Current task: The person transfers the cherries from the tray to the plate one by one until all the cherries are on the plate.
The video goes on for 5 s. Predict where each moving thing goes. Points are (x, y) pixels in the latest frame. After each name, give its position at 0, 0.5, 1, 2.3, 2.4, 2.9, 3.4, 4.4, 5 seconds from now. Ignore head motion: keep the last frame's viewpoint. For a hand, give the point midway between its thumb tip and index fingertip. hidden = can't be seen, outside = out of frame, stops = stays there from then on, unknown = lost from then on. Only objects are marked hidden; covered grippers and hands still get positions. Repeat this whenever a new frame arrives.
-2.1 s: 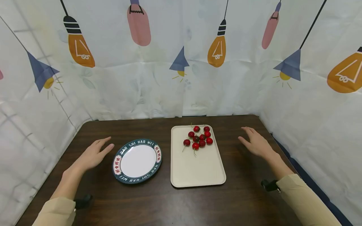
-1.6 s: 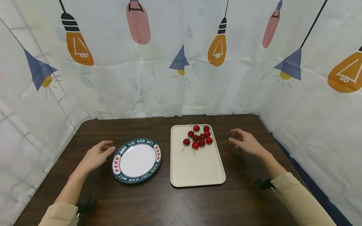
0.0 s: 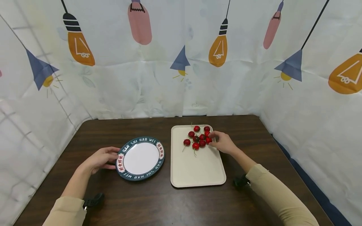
red cherry: (209, 141) (209, 141) (210, 140) (195, 134) (193, 134) (182, 138) (172, 141) (155, 143) (155, 146)
left hand: (112, 155) (115, 153) (117, 152) stops
right hand: (204, 141) (203, 142) (205, 141) (189, 136) (187, 136) (176, 139) (165, 143) (148, 145) (151, 141)

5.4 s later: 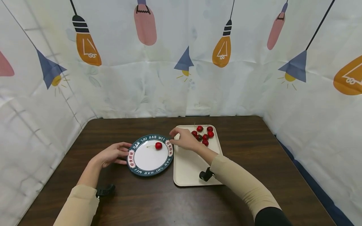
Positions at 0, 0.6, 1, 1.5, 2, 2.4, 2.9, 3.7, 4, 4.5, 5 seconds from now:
dark red cherry: (205, 143) (205, 143) (205, 143) (205, 143) (205, 143) (204, 143) (205, 142) (203, 137) (197, 137) (188, 139) (179, 142)
right hand: (164, 139) (178, 138) (188, 137) (199, 137) (200, 141) (199, 144) (199, 145) (197, 139) (192, 139) (182, 141) (173, 143)

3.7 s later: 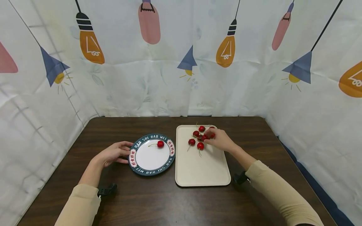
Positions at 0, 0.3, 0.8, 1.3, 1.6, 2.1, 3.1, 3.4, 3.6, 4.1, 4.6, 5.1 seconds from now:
dark red cherry: (205, 137) (200, 137) (190, 139) (181, 142) (176, 143) (168, 145) (162, 144) stops
right hand: (199, 139) (194, 139) (184, 141) (175, 143) (169, 145) (161, 148) (154, 146) (152, 146) (152, 145) (160, 142) (169, 143) (179, 143)

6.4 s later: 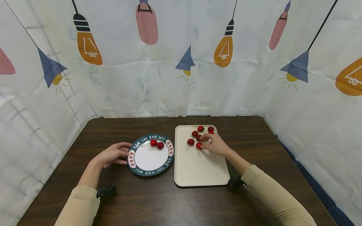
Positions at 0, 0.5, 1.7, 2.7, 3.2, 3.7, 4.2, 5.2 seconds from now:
red cherry: (199, 146) (199, 146) (193, 142) (176, 142) (168, 144) (161, 146) (155, 148) (146, 153)
right hand: (195, 144) (194, 147) (188, 143) (170, 143) (162, 145) (155, 147) (149, 148) (163, 143)

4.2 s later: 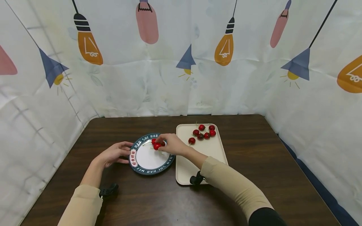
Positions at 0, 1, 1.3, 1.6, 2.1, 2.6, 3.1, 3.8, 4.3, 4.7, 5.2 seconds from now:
red cherry: (157, 146) (148, 152) stops
right hand: (150, 147) (164, 142) (173, 141) (184, 139) (198, 135) (204, 134) (207, 132) (207, 134) (208, 134) (208, 132) (205, 130)

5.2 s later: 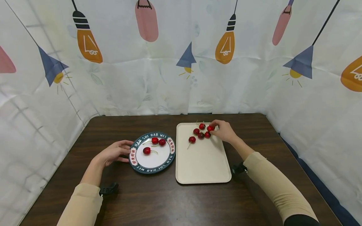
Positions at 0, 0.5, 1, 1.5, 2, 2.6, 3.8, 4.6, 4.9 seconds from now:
red cherry: (210, 129) (204, 128) (196, 129) (186, 130) (178, 131) (169, 136) (157, 144) (158, 150) (158, 150)
right hand: (205, 129) (198, 129) (190, 130) (179, 131) (171, 133) (161, 137) (149, 145) (158, 142) (165, 140)

